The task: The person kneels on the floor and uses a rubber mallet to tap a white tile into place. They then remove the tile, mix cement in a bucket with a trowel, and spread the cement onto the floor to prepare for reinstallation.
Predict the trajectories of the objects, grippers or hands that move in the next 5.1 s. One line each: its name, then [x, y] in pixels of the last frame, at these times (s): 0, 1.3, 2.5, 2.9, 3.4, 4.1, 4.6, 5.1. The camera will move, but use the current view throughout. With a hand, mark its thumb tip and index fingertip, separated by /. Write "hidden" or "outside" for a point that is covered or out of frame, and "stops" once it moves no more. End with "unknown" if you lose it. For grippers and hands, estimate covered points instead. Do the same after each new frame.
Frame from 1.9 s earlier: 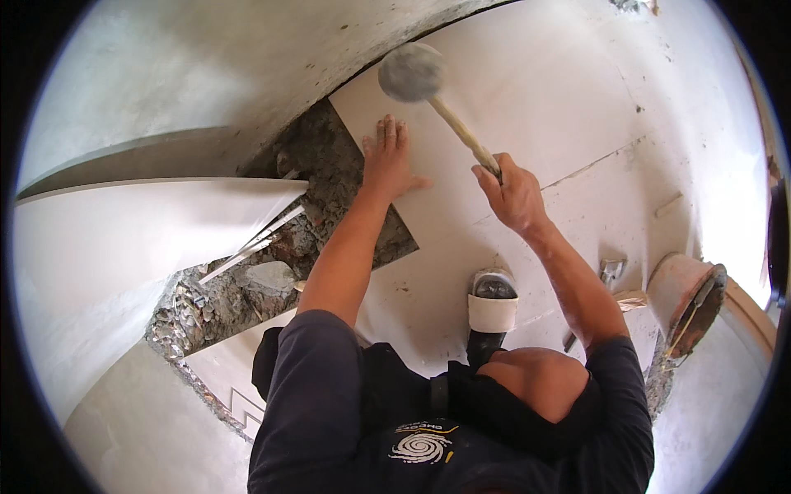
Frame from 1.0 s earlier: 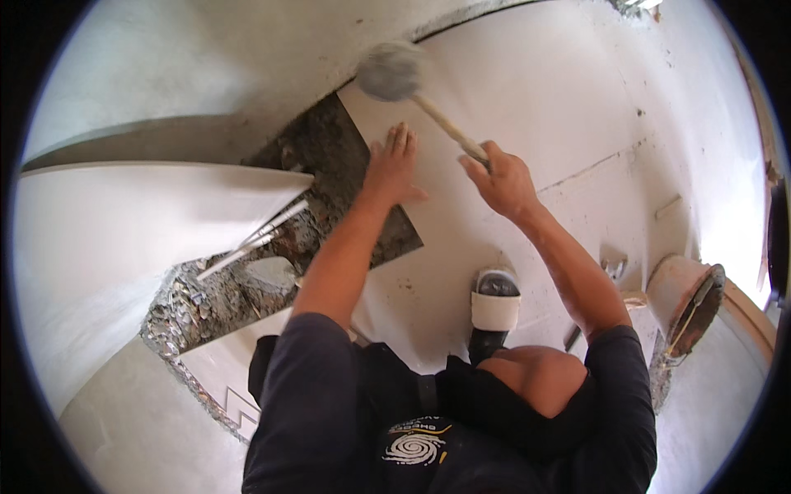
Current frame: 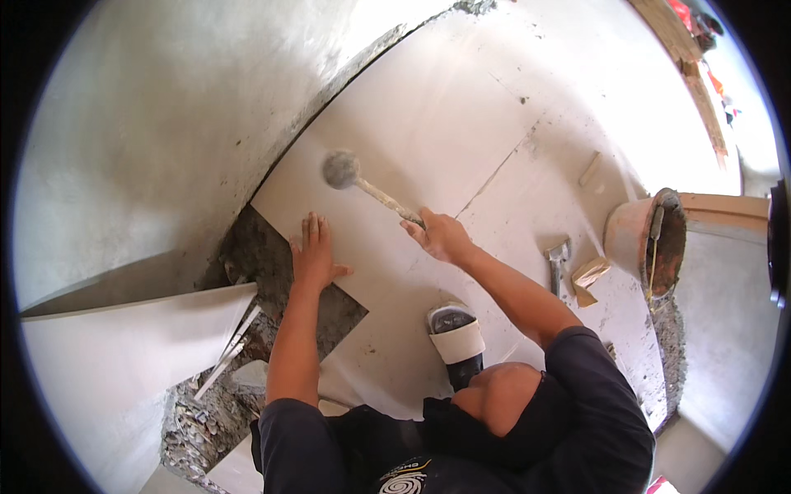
rubber mallet with wooden handle: [365, 186] [369, 106] [530, 297] [527, 297] [523, 302] stops
large white tile with mortar-coated back: [389, 154] [389, 154] [389, 154] [389, 154] [389, 155] [395, 156] [394, 170] [267, 122]
left hand: [348, 272]/[321, 218] [375, 219]/[339, 177] [414, 304]/[396, 276] [365, 293]/[362, 296] [355, 289]/[360, 298] [345, 291]/[356, 302] [304, 300]/[313, 302] [192, 243]/[183, 230]
right hand: [399, 227]/[420, 227] [423, 177]/[437, 182] [527, 332]/[541, 331] [524, 331]/[537, 330] [519, 336]/[532, 334] [526, 239]/[530, 237] [480, 152]/[472, 164] outside/[387, 31]

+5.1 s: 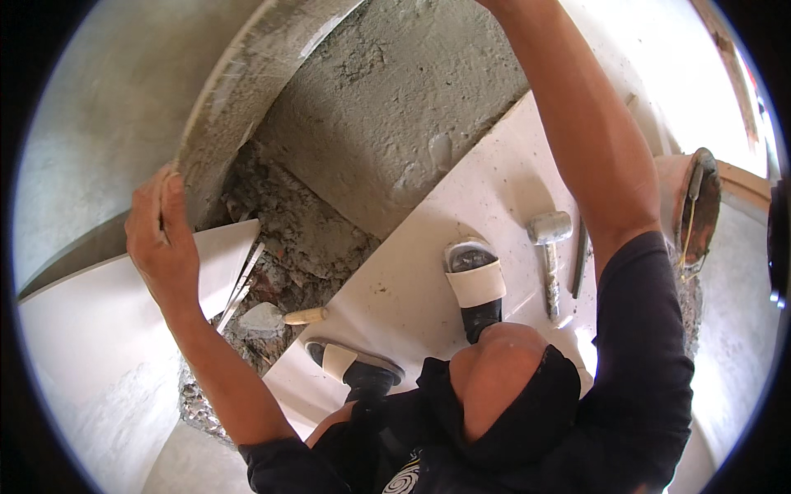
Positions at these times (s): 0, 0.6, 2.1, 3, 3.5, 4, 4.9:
large white tile with mortar-coated back: [266, 56] [245, 54] [268, 25] [295, 18] [288, 20] [224, 127] [197, 293]
left hand: [168, 183]/[161, 172] [134, 134]/[131, 129] [135, 126]/[135, 122] [145, 132]/[132, 148] [139, 171]/[133, 172] [123, 432]/[121, 423] [165, 384]/[160, 377]
right hand: outside [596, 199]/[595, 210] [587, 227]/[598, 227] unknown

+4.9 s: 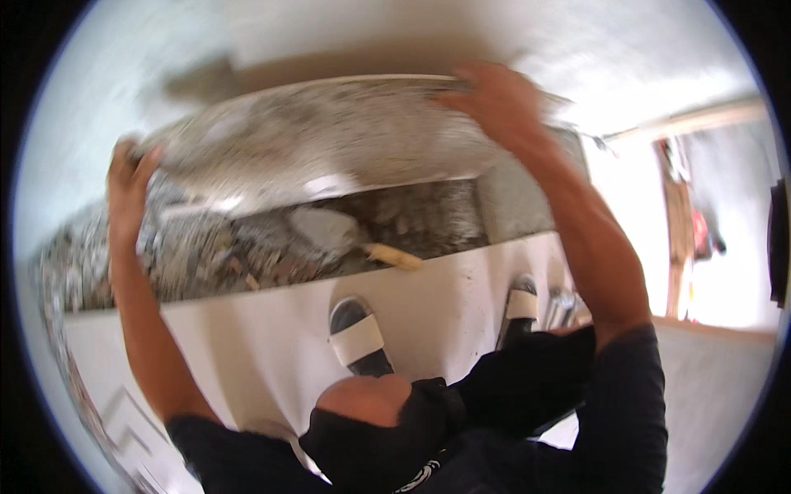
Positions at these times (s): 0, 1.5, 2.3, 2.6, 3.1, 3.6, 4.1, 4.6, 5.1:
large white tile with mortar-coated back: [334, 138] [386, 130] stops
trowel with wooden handle: [352, 241] [357, 228] [552, 470] [527, 470] [583, 466] [575, 371] [567, 285] [437, 302] [448, 291]
cement bucket with yellow cord handle: hidden [518, 472] [518, 472] [517, 469] [555, 459] [526, 325] [426, 305] [411, 303] [438, 321]
left hand: [153, 154]/[142, 145] [94, 141]/[85, 130] [106, 174]/[99, 177] [122, 401]/[99, 392] outside/[400, 487] [523, 434]/[514, 430] [420, 362]/[410, 376] [323, 316]/[332, 329] [374, 313]/[366, 325]
right hand: [430, 105]/[455, 77] [380, 251]/[377, 236] [533, 489]/outside [514, 483]/[507, 486] [580, 474]/[566, 476] [572, 382]/[559, 386] [603, 333]/[587, 305] [474, 306]/[450, 300] [487, 287]/[475, 280]

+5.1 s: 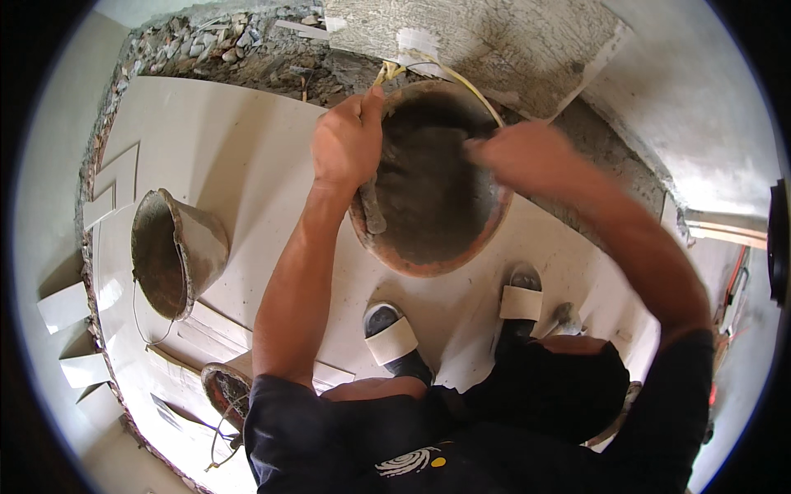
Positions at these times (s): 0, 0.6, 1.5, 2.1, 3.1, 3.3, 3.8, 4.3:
trowel with wooden handle: [457, 141] [489, 154] [415, 138] [411, 143] [414, 132] [429, 180] [439, 171] [443, 175]
left hand: [374, 87]/[361, 119] [335, 96]/[334, 121] [316, 123]/[325, 142] [317, 123]/[326, 143] [320, 124]/[329, 145] [320, 124]/[330, 144] stops
right hand: [500, 170]/[492, 164] [523, 174]/[519, 168] [450, 155]/[439, 141] [479, 164]/[447, 139] [459, 153]/[442, 133] [445, 200]/[449, 182] [497, 183]/[481, 167] [466, 203]/[462, 172]

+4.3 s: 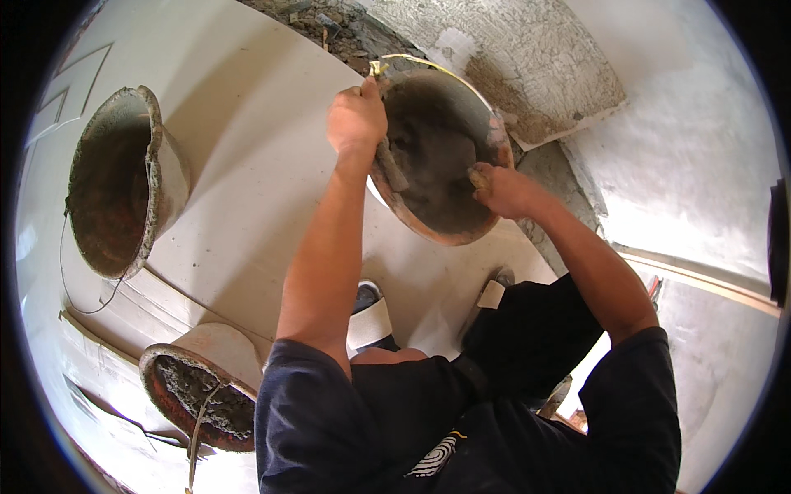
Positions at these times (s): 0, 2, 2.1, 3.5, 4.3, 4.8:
trowel with wooden handle: [465, 167] [478, 186] [484, 177] [475, 146] [491, 172] [440, 161]
left hand: [370, 79]/[365, 102] [367, 81]/[358, 104] [367, 81]/[359, 105] [368, 81]/[359, 104] [344, 69]/[329, 96] [335, 162]/[343, 193]
right hand: [484, 196]/[479, 169] [512, 209]/[501, 191] [521, 196]/[513, 180] [497, 184]/[495, 172] [541, 192]/[535, 178] [477, 188]/[464, 173]

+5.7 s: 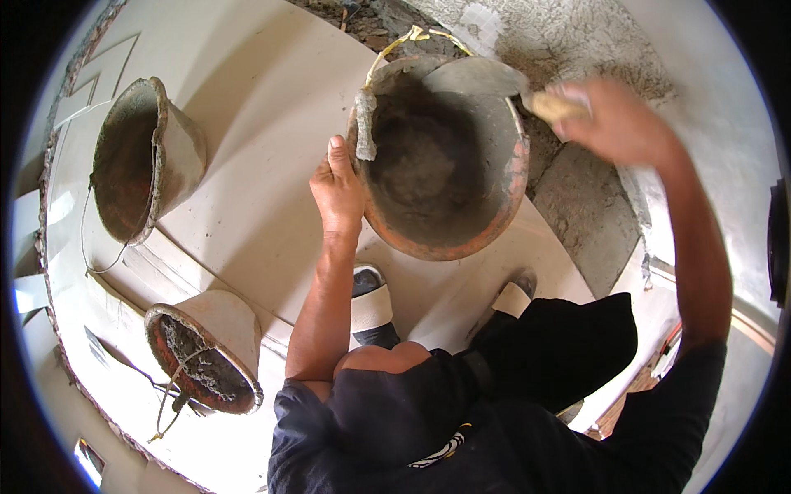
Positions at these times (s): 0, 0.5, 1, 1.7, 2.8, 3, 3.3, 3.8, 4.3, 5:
trowel with wooden handle: [504, 86] [449, 172] [518, 166] [436, 240] [514, 119] [492, 173] [458, 211] [446, 213] [486, 147] [478, 179]
cement bucket with yellow cord handle: [438, 158] [440, 163] [454, 179] [441, 177] [461, 143] [471, 152] [459, 158] [453, 151] [452, 146] [467, 148]
left hand: [331, 139]/[355, 156] [362, 133]/[364, 167] [398, 136]/[380, 174] [356, 148]/[369, 178] [426, 68]/[394, 117] [444, 85]/[408, 128] [414, 105]/[392, 143] [402, 86]/[376, 126] [413, 67]/[378, 105] [418, 66]/[387, 105]
right hand: [559, 134]/[545, 97] [493, 212]/[480, 191] [584, 213]/[580, 187] [447, 282]/[461, 281] [561, 173]/[542, 134] [515, 216]/[510, 189] [468, 264]/[473, 225] [462, 262]/[460, 237] [514, 206]/[495, 168] [500, 231]/[491, 200]

